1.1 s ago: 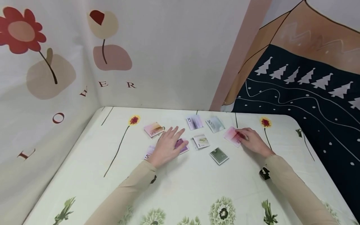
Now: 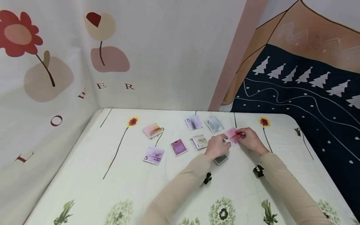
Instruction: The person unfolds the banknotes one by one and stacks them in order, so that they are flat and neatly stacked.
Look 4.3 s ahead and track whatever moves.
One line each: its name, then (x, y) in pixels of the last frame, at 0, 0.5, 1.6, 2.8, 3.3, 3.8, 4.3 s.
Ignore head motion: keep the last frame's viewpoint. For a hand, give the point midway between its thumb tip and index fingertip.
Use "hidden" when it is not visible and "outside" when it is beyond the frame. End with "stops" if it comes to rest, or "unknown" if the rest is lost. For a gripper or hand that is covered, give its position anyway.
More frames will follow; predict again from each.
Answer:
pink 100 banknote: (232, 136) (233, 135) (230, 140) (213, 140) (211, 145) (212, 151) (209, 152)
left hand: (225, 142) (229, 140) (220, 138) (202, 139) (203, 144) (206, 149) (202, 149)
right hand: (232, 136) (232, 136) (234, 143) (213, 144) (206, 144) (207, 146) (208, 147)

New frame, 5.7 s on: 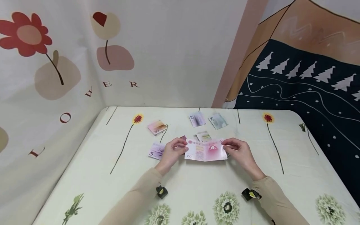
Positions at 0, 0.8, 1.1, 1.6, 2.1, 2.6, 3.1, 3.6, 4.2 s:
pink 100 banknote: (205, 151) (200, 155) (198, 159) (193, 162) (191, 162) (191, 162) (191, 162) (190, 162) (195, 164)
left hand: (182, 147) (175, 154) (174, 158) (170, 162) (168, 162) (170, 162) (169, 163) (173, 161) (183, 153)
right hand: (219, 145) (215, 152) (213, 155) (207, 159) (204, 160) (203, 161) (203, 162) (204, 161) (214, 151)

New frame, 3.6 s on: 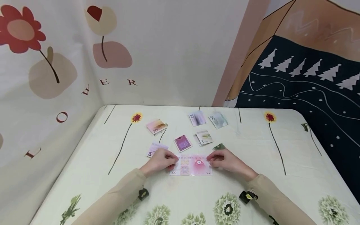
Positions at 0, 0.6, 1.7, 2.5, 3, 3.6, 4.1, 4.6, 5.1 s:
left hand: (173, 161) (183, 153) (205, 142) (209, 134) (211, 124) (210, 116) (209, 117) (208, 121) (212, 122)
right hand: (205, 162) (214, 151) (219, 131) (219, 124) (220, 125) (219, 125) (219, 125) (219, 124) (219, 120)

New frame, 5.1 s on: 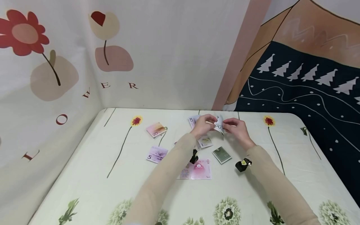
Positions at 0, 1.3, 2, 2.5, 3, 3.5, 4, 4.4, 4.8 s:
green 50 banknote: (218, 125) (215, 137) (215, 139) (213, 145) (206, 153) (202, 155) (197, 159) (194, 165) (191, 168)
left hand: (212, 125) (210, 132) (207, 139) (198, 144) (187, 153) (180, 154) (175, 158) (172, 163) (169, 166)
right hand: (219, 123) (209, 126) (213, 131) (217, 139) (217, 148) (214, 151) (210, 156) (206, 162) (204, 164)

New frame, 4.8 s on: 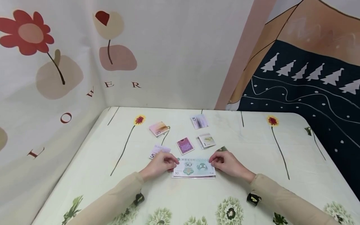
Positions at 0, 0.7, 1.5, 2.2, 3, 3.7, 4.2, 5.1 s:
green 50 banknote: (194, 167) (191, 166) (188, 167) (189, 168) (182, 171) stops
left hand: (172, 166) (170, 166) (171, 166) (171, 166) (168, 158) (146, 142) (141, 136) (143, 134)
right hand: (206, 164) (204, 163) (205, 164) (206, 166) (208, 157) (197, 145) (174, 144) (158, 127)

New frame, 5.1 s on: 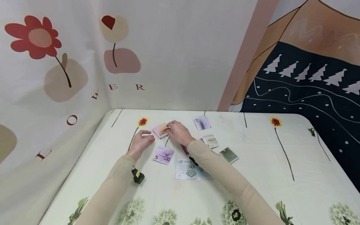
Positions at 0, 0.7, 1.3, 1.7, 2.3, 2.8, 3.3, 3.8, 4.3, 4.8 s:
orange-pink 20 banknote: (161, 131) (161, 131) (162, 131) (161, 131) (167, 133) (175, 134) (184, 137) (189, 139) (191, 141) (195, 143)
left hand: (147, 136) (148, 134) (152, 132) (152, 130) (160, 131) (170, 131) (178, 133) (183, 136) (182, 136) (181, 138)
right hand: (162, 129) (160, 130) (159, 131) (158, 131) (162, 131) (171, 132) (180, 136) (186, 138) (191, 138) (198, 141)

